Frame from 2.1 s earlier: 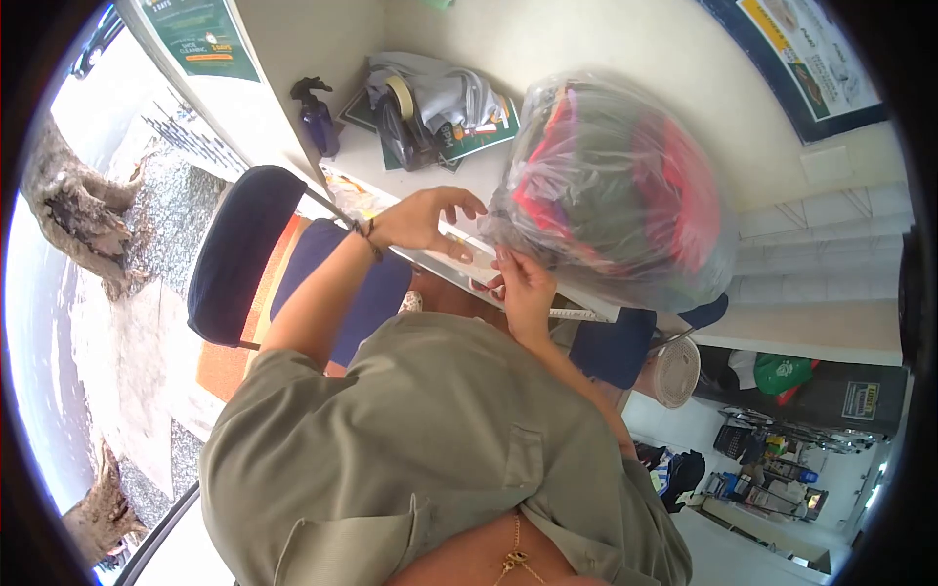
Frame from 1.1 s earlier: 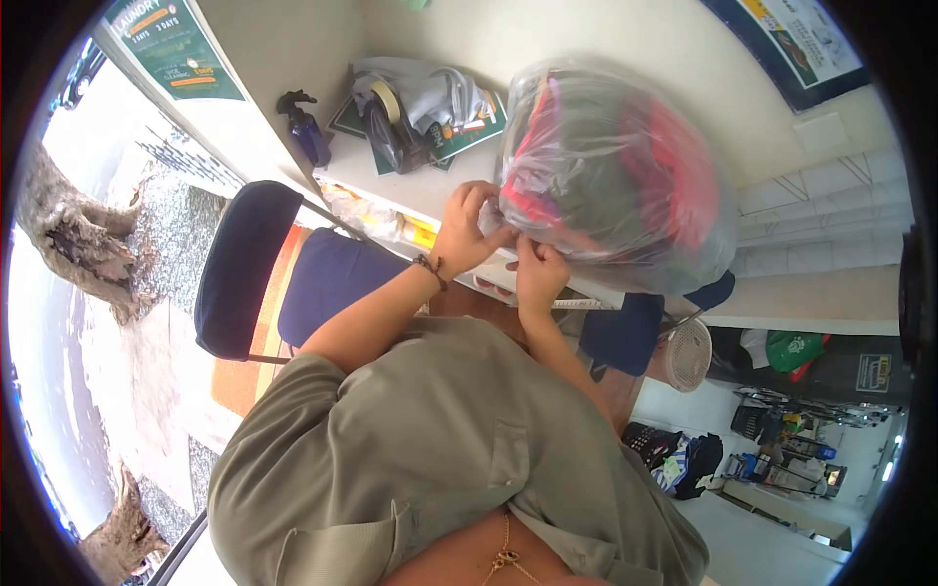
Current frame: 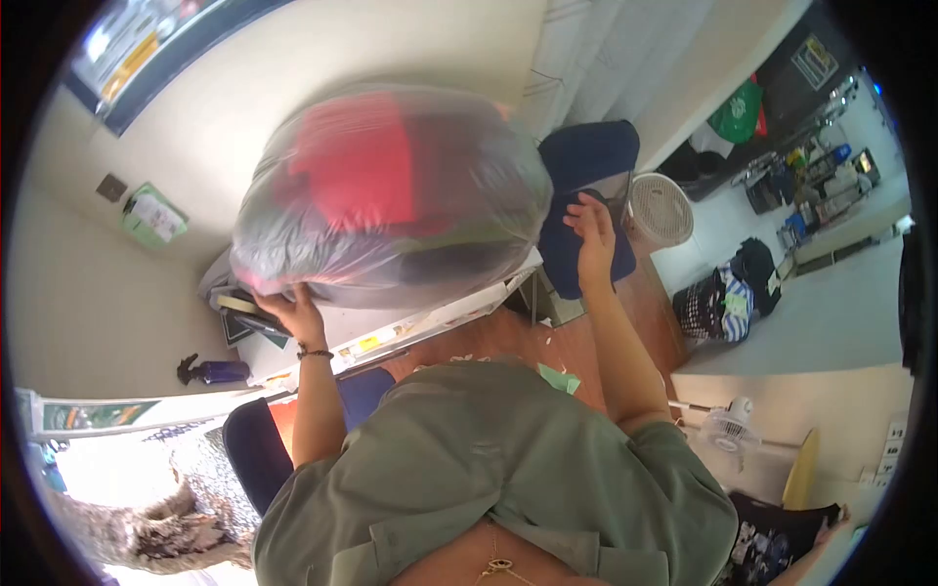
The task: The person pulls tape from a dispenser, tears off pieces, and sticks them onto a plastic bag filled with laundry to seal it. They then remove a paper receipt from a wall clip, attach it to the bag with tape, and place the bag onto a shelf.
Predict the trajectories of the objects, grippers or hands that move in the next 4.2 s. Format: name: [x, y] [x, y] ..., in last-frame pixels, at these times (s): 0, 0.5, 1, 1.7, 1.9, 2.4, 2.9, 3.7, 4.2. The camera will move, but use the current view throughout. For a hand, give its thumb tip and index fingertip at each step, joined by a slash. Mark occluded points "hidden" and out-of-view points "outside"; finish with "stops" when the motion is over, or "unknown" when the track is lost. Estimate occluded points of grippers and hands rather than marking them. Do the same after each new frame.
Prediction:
black tape dispenser: [249, 315] [249, 315] [249, 315] [243, 320] [236, 338] stops
strip of clear tape: hidden hidden hidden hidden hidden hidden [293, 377] [473, 317] [537, 251]
left hand: [298, 277]/[254, 282] [341, 299]/[298, 316] [393, 328]/[366, 320] [341, 462]/[331, 453] [338, 468]/[328, 457] [325, 441]/[316, 433] [332, 440]/[323, 430] [449, 319]/[434, 307] [519, 261]/[508, 270]
right hand: [587, 209]/[578, 199] [554, 229]/[550, 213] [494, 322]/[490, 320] [263, 356]/[272, 318] [244, 349]/[257, 340] [245, 345]/[254, 344] [285, 372]/[296, 375] [490, 314]/[495, 308] [557, 241]/[561, 238]

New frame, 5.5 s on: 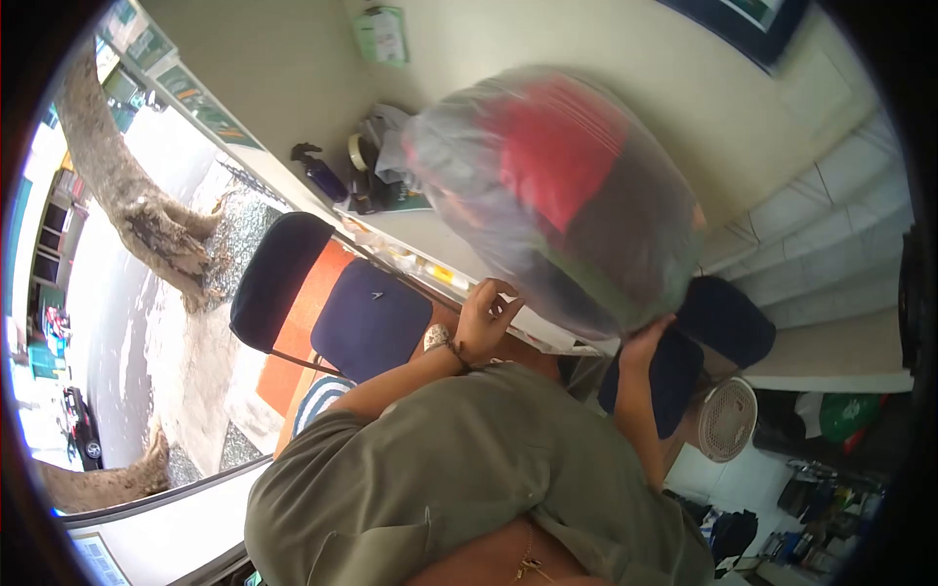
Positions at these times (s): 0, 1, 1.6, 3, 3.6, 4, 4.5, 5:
clear plastic bag of laundry: [557, 198] [536, 166] stops
black tape dispenser: [362, 173] [358, 162] [351, 149] [341, 146] stops
grey cloth: [390, 139] [389, 125] [368, 105] stops
green and white paper receipts: hidden hidden [395, 133] [385, 101] [341, 125] [349, 257] [354, 245] [332, 225]
green clothespin: hidden hidden hidden [381, 99] [317, 107] [343, 196] [367, 172] [390, 153]
left hand: [520, 302]/[511, 295] [371, 206]/[345, 185] [373, 186]/[350, 170] [377, 290]/[381, 289] [330, 116]/[339, 112] [350, 225]/[357, 221] [352, 229]/[356, 231] [326, 201]/[335, 194]
right hand: [676, 316]/[659, 291] [398, 100]/[403, 87] [386, 209]/[402, 180] [401, 114]/[408, 107] [353, 146]/[376, 121] [320, 202]/[327, 191] [362, 131]/[391, 111] [380, 17]/[386, 12]

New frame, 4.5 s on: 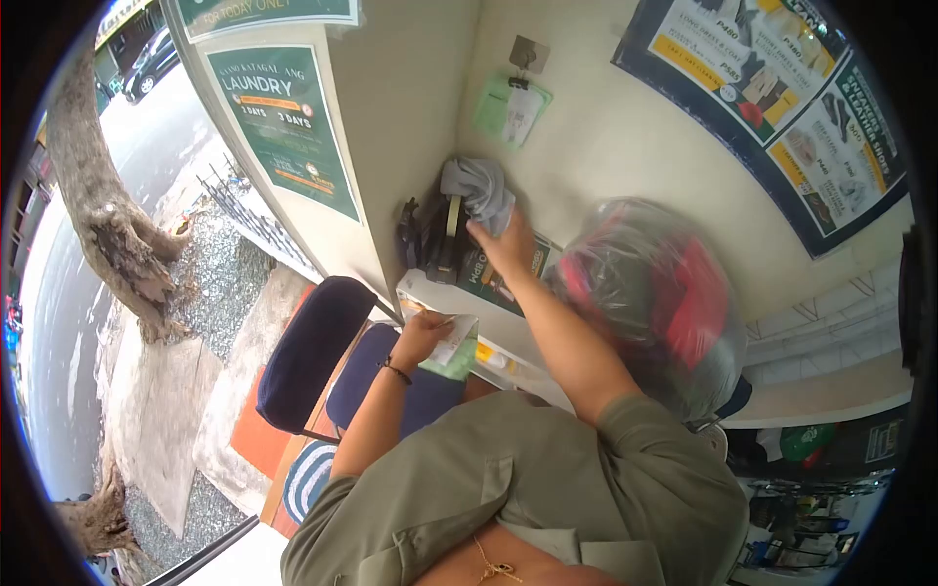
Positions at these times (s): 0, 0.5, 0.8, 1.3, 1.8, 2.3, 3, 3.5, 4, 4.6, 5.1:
green and white paper receipts: [451, 346] [447, 331] [456, 324] [461, 317] [432, 320] [447, 319] [456, 321] [453, 319] hidden hidden hidden
green clothespin: [488, 276] [501, 252] [501, 252] [501, 252] [501, 252] [501, 252] [501, 252] [501, 252] [501, 252] [501, 252] hidden
green receipts with black binder clip: [513, 110] [498, 104] [518, 105] [519, 104] [450, 292] [470, 297] [478, 300] [472, 299] [469, 239] [499, 117] [515, 116]
left hand: [450, 329]/[451, 329] [440, 302]/[443, 292] [447, 298]/[455, 286] [442, 296]/[447, 281] [415, 281]/[421, 264] [445, 284]/[440, 273] [459, 278]/[447, 269] [451, 272]/[440, 264] [455, 270]/[424, 242] [408, 324]/[385, 307] [482, 360]/[473, 335]
right hand: [477, 222]/[508, 205] [529, 97]/[539, 95] [549, 75]/[546, 65] [533, 65]/[526, 55] [441, 258]/[431, 245] [461, 264]/[455, 243] [470, 260]/[467, 244] [465, 255]/[466, 239] [469, 202]/[473, 178] [509, 84]/[528, 82] [509, 266]/[544, 215]

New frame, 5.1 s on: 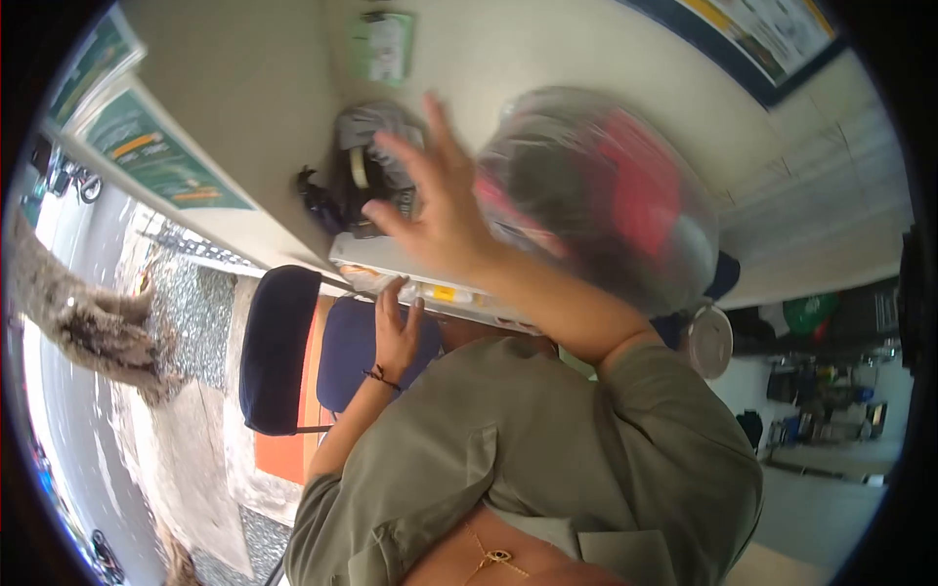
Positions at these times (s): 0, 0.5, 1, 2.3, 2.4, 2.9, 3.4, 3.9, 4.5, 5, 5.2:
clear plastic bag of laundry: [601, 198] [645, 227] [612, 241] [626, 244] [624, 229] [671, 230] [633, 210] [624, 206] [601, 188] [591, 193] [577, 193]
left hand: [420, 303]/[404, 279] [561, 219]/[519, 175] [516, 228]/[473, 209] [677, 146]/[654, 160] [689, 151]/[658, 157] [676, 262]/[713, 224] [698, 277]/[704, 267] [696, 276]/[699, 271] [698, 273]/[697, 266] [707, 292]/[713, 281] [678, 328]/[695, 321]
right hand: [381, 195]/[394, 127] [724, 208]/[737, 190] [687, 277]/[673, 263] [563, 344]/[567, 314] [537, 309]/[546, 288] [654, 342]/[661, 335] [688, 282]/[694, 274] [688, 280]/[690, 276] [673, 274]/[677, 265] [675, 257]/[680, 253] [680, 266]/[682, 260]

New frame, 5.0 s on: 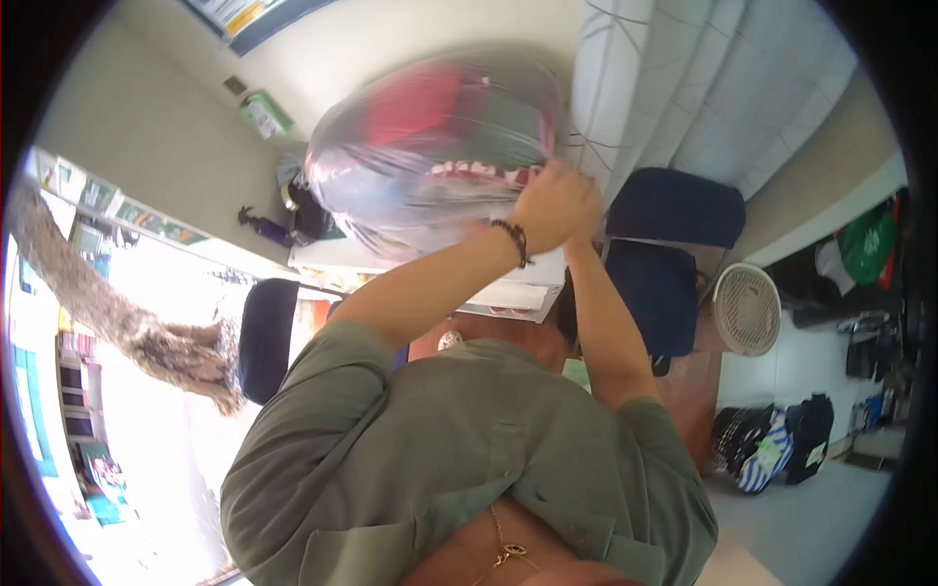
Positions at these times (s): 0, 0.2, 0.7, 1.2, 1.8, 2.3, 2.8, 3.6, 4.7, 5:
clear plastic bag of laundry: [440, 154] [443, 159] [459, 160] [459, 160] [459, 160] [459, 160] [438, 157] [432, 147] [440, 158] [419, 175]
strip of clear tape: hidden hidden hidden hidden [318, 264] [333, 268] [567, 260] [574, 178] hidden hidden
left hand: [578, 211]/[586, 194] [524, 266]/[544, 251] [377, 329]/[380, 319] [290, 363]/[290, 357] [286, 346]/[286, 340] [326, 288]/[328, 280] [519, 204]/[543, 191] [559, 193]/[556, 186] [338, 209]/[334, 198] [337, 251]/[337, 233]
right hand: [562, 186]/[567, 180] [560, 194]/[564, 186] [316, 250]/[311, 241] [293, 219]/[307, 225] [313, 256]/[323, 258] [339, 257]/[353, 262] [566, 241]/[581, 251] [566, 188]/[581, 174] [399, 172]/[403, 175] [321, 178]/[322, 181]

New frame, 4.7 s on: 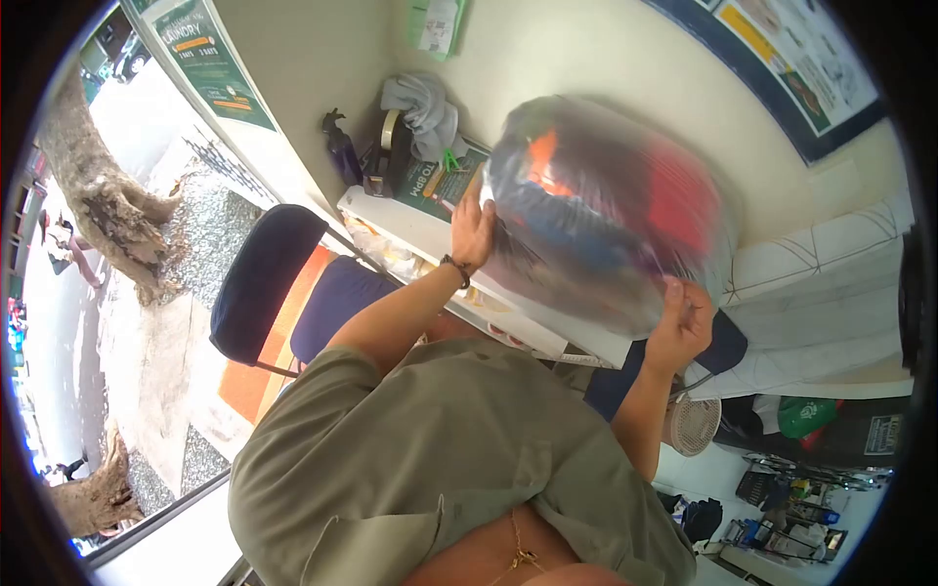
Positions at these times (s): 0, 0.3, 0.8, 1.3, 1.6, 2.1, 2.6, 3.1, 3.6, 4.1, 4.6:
clear plastic bag of laundry: [604, 217] [591, 228] [573, 219] stops
left hand: [489, 203]/[478, 181] [476, 258]/[473, 229] [490, 221]/[486, 187] [423, 251]/[412, 223] [353, 276]/[344, 256] [340, 261]/[335, 245] [383, 149]/[369, 142] [392, 151]/[377, 147] [384, 148]/[380, 153] [364, 224]/[364, 231] [352, 244]/[352, 246]
right hand: [673, 283]/[674, 288] [612, 228]/[613, 235] [543, 190]/[552, 190] [377, 160]/[393, 154] [393, 156]/[398, 145] [396, 135]/[387, 116] [404, 132]/[390, 110] [405, 132]/[393, 110] [404, 132]/[393, 112] [400, 170]/[398, 157] [386, 219]/[390, 214]

